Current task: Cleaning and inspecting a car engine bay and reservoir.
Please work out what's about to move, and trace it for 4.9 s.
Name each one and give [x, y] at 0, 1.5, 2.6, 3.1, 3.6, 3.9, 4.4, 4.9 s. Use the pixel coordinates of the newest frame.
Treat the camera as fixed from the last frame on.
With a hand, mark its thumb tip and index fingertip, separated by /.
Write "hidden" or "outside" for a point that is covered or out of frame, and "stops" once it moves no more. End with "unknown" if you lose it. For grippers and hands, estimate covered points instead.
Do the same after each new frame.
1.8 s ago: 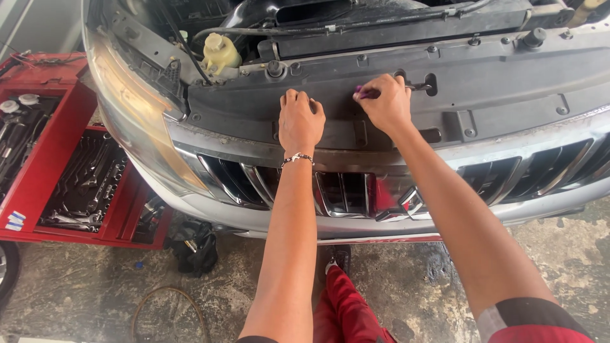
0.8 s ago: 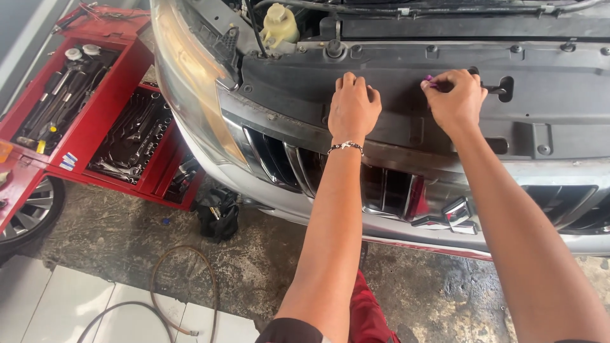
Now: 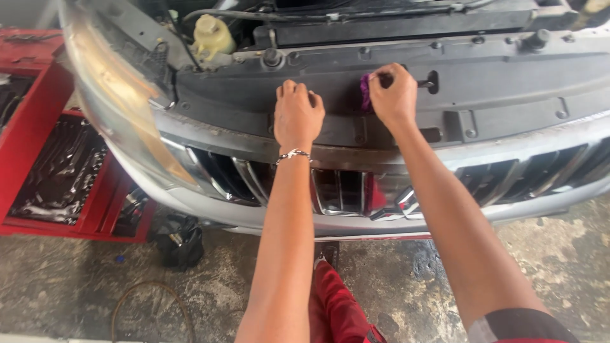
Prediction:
left hand: [312, 92]/[307, 98] [314, 94]/[304, 89] [320, 91]/[308, 85] [317, 92]/[306, 85] stops
right hand: [375, 73]/[377, 75] [379, 76]/[380, 77] [392, 81]/[392, 79] [387, 74]/[386, 73] [380, 73]/[382, 74] stops

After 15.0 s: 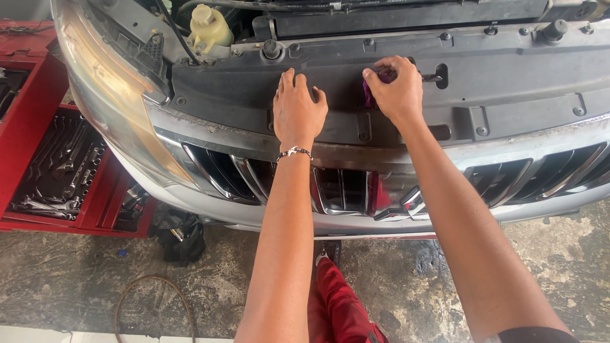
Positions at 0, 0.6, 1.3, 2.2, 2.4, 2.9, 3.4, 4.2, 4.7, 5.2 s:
purple cloth: [372, 88] [372, 73] [251, 20] [242, 21] [263, 14] [383, 16] [375, 11] [347, 19] [392, 4] [366, 4]
left hand: [315, 88]/[302, 80] [308, 86]/[296, 80] [307, 95]/[293, 86] [313, 99]/[293, 76] [305, 93]/[294, 85] [304, 90]/[291, 86] [306, 90]/[292, 84] [309, 91]/[294, 81] [306, 88]/[294, 83] [301, 89]/[291, 84]
right hand: [369, 71]/[378, 69] [383, 59]/[392, 56] [265, 11]/outside [253, 15]/[255, 10] [277, 9]/[281, 7] [402, 0]/outside [395, 6]/[397, 7] [350, 27]/[362, 17] [398, 5]/[419, 13] [372, 21]/[383, 17]

